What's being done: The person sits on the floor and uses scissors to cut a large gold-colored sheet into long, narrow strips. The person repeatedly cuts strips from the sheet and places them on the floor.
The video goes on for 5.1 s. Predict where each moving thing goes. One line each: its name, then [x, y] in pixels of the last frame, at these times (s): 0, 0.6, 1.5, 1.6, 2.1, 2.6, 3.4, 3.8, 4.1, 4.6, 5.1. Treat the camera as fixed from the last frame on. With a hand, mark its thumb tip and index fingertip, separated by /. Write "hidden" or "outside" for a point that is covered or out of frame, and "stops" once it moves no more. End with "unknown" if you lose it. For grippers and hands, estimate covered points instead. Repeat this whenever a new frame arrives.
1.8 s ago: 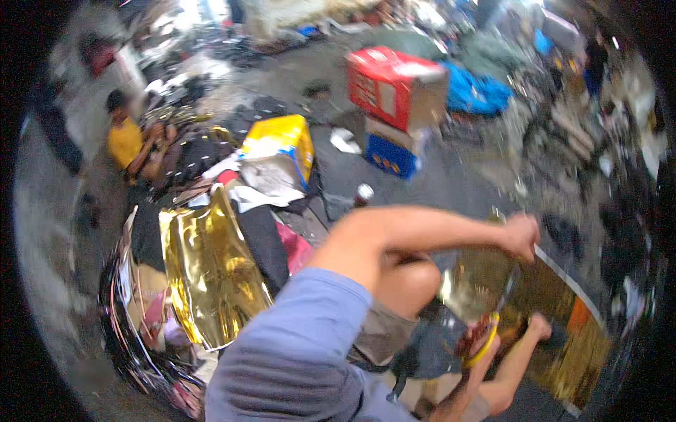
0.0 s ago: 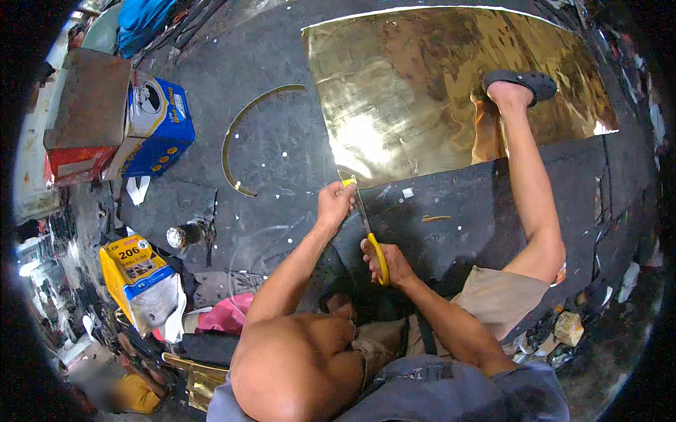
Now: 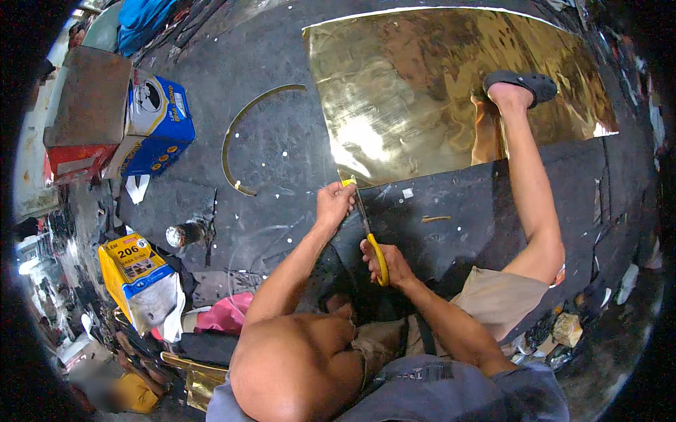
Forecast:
scissors with yellow and red handles: [371, 236] [371, 236] [370, 227] [368, 223] [367, 221] [364, 208] [358, 183] [349, 149] [340, 130] [329, 83] [315, 44]
large gold sheet: [454, 90] [454, 86] [452, 87] [451, 88] [450, 86] [451, 86] [448, 85] [447, 83] [443, 80] [449, 78] [454, 70]
left hand: [355, 187]/[352, 197] [342, 170]/[343, 176] [350, 183]/[348, 196] [349, 185]/[347, 198] [350, 182]/[350, 193] [351, 175]/[353, 185] [350, 171]/[356, 179] [348, 173]/[353, 180] [348, 173]/[351, 182] [344, 178]/[348, 185] [337, 182]/[333, 197]
right hand: [370, 242]/[364, 259] [365, 243]/[367, 262] [363, 234]/[367, 253] [362, 231]/[368, 252] [360, 227]/[366, 247] [357, 215]/[364, 240] [351, 185]/[362, 216] [343, 148]/[355, 172] [335, 126]/[346, 157] [319, 80]/[338, 104] [310, 39]/[319, 64]

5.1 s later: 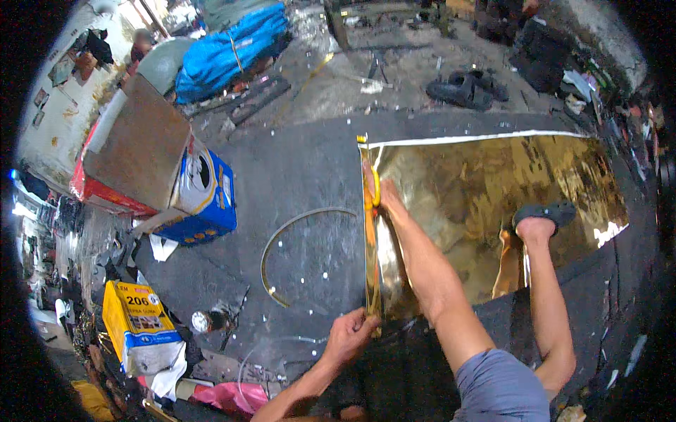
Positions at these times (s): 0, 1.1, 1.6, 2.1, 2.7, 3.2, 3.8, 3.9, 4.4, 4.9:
scissors with yellow and red handles: [371, 172] [438, 339] [480, 323] [491, 353] [417, 376] [406, 362] [407, 349] [407, 349] [404, 343] [405, 337]
large gold sheet: [492, 214] [508, 223] [490, 211] [505, 214] [495, 219] [498, 223] [498, 223] [497, 224] stops
narrow gold strip: [371, 241] [332, 219] [323, 228] stops
left hand: [377, 318]/[370, 328] [323, 289]/[310, 277] [417, 185]/[406, 149] [393, 248]/[371, 228] [391, 285]/[388, 295] [388, 284]/[385, 293] [397, 299]/[391, 310] [397, 307]/[393, 316] [392, 309]/[390, 318] [395, 309]/[397, 315]
right hand: [367, 167]/[371, 192] [449, 336]/[427, 359] [506, 339]/[463, 345] [508, 361]/[465, 365] [429, 378]/[409, 396] [410, 364]/[396, 383] [409, 351]/[398, 372] [409, 350]/[398, 371] [401, 348]/[396, 368] [402, 340]/[399, 366]

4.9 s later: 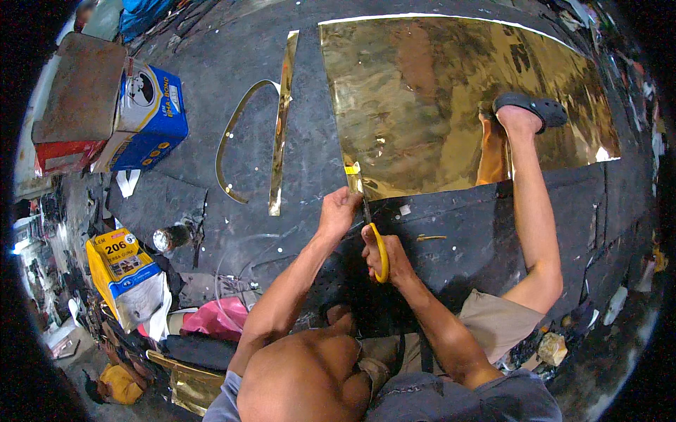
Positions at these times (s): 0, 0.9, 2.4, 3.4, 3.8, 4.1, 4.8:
scissors with yellow and red handles: [372, 225] [360, 172] [327, 35] [388, 248] [384, 235] [382, 229] [379, 197]
large gold sheet: [467, 102] [466, 97] [469, 91] [486, 106] [482, 105] stops
left hand: [359, 193]/[363, 200] [358, 191]/[360, 202] [319, 206]/[322, 214] [362, 167]/[357, 174] [372, 183]/[366, 194] [369, 188]/[368, 199] [371, 186]/[376, 191]
right hand: [367, 228]/[370, 260] [352, 180]/[357, 194] [326, 23]/[332, 58] [396, 248]/[379, 277] [383, 238]/[380, 263] [377, 235]/[378, 258] [377, 203]/[377, 226]

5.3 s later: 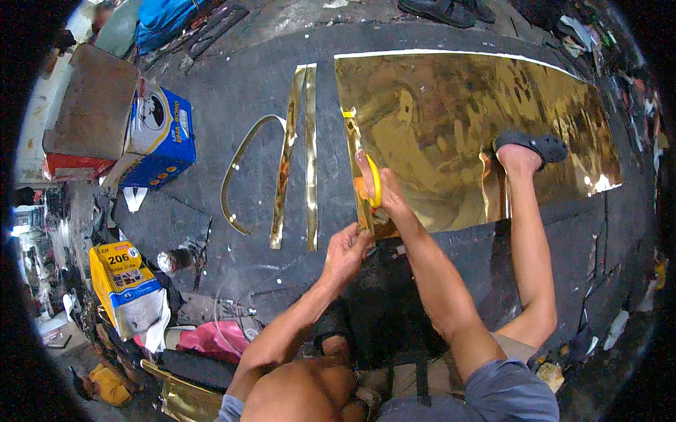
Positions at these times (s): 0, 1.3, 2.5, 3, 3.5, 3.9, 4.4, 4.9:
scissors with yellow and red handles: [365, 159] [416, 274] [390, 265] [388, 253] [382, 202] [373, 148] [358, 75] [387, 95]
large gold sheet: [475, 137] [486, 141] [486, 144] [480, 142] [481, 134] [480, 134] [492, 133] [492, 133]
narrow gold strip: hidden hidden hidden hidden hidden hidden [358, 142] [327, 140]
left hand: [371, 231]/[374, 238] [372, 213]/[362, 206] [377, 224]/[375, 233] [378, 224]/[380, 230] [378, 221]/[382, 231] [380, 228]/[382, 234] [370, 239]/[368, 251] [324, 227]/[316, 212]
right hand: [358, 156]/[365, 189] [426, 275]/[405, 296] [386, 270]/[383, 293] [383, 255]/[385, 284] [374, 207]/[375, 215] [365, 144]/[372, 175] [347, 68]/[353, 96] [384, 90]/[381, 122]

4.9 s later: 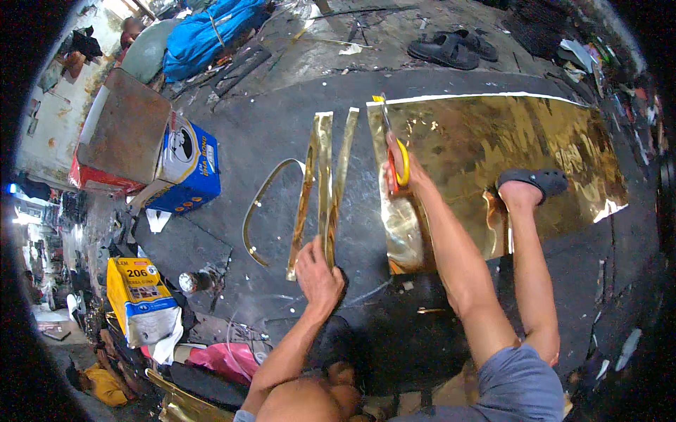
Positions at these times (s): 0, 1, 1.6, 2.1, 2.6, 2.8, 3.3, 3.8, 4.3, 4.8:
scissors with yellow and red handles: [394, 142] [405, 325] [408, 305] [406, 302] [405, 292] [405, 285] [398, 249] [393, 180] [381, 128] [380, 120]
narrow gold strip: [340, 185] [325, 189] stops
narrow gold strip: hidden hidden hidden hidden hidden hidden hidden hidden [384, 192] [360, 186]
left hand: [336, 263]/[329, 250] [388, 251]/[386, 253] [394, 259]/[391, 269] [394, 261]/[395, 269] [396, 262]/[397, 270] [395, 262]/[399, 268] [395, 262]/[400, 268] [401, 265]/[406, 269] [396, 273]/[400, 280] [349, 273]/[352, 278]
right hand: [391, 138]/[390, 168] [408, 327]/[395, 350] [407, 307]/[401, 330] [403, 304]/[402, 329] [401, 293]/[401, 321] [400, 285]/[402, 315] [393, 252]/[393, 268] [386, 181]/[389, 198] [376, 112]/[379, 143] [377, 112]/[379, 143]

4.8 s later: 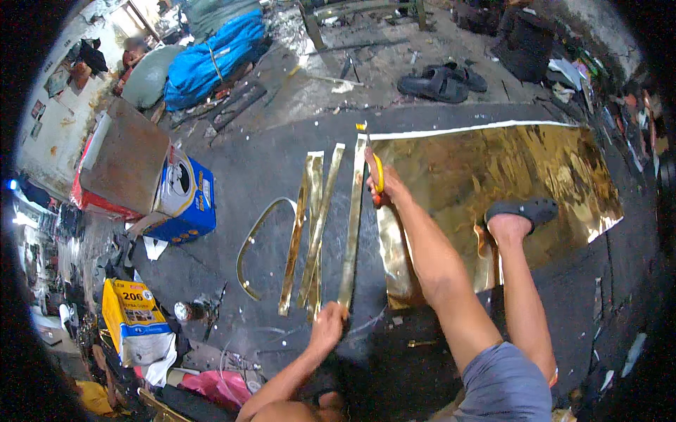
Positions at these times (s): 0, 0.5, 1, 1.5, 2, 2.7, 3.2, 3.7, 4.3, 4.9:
scissors with yellow and red handles: [373, 159] [407, 135] [424, 180] [471, 312] [434, 360] [353, 372] [349, 349] [349, 342] [349, 340] [348, 301]
large gold sheet: [496, 205] [496, 205] [496, 205] [490, 205] [487, 207] [443, 226] [438, 223] [439, 230] stops
narrow gold strip: [354, 224] [403, 213] [364, 220] [296, 245] stops
left hand: [341, 308]/[344, 313] [335, 314]/[333, 309] [373, 241]/[374, 214] [375, 264]/[359, 247] [387, 235]/[384, 233] [336, 289]/[334, 294] [340, 286]/[337, 295] [340, 303]/[336, 312] [341, 304]/[344, 310] [338, 302]/[342, 309]
right hand: [370, 152]/[372, 182] [374, 140]/[373, 170] [443, 178]/[410, 209] [485, 320]/[436, 337] [454, 371]/[410, 379] [357, 374]/[346, 392] [350, 350]/[345, 369] [342, 347]/[347, 367] [342, 345]/[346, 367] [338, 314]/[347, 322]

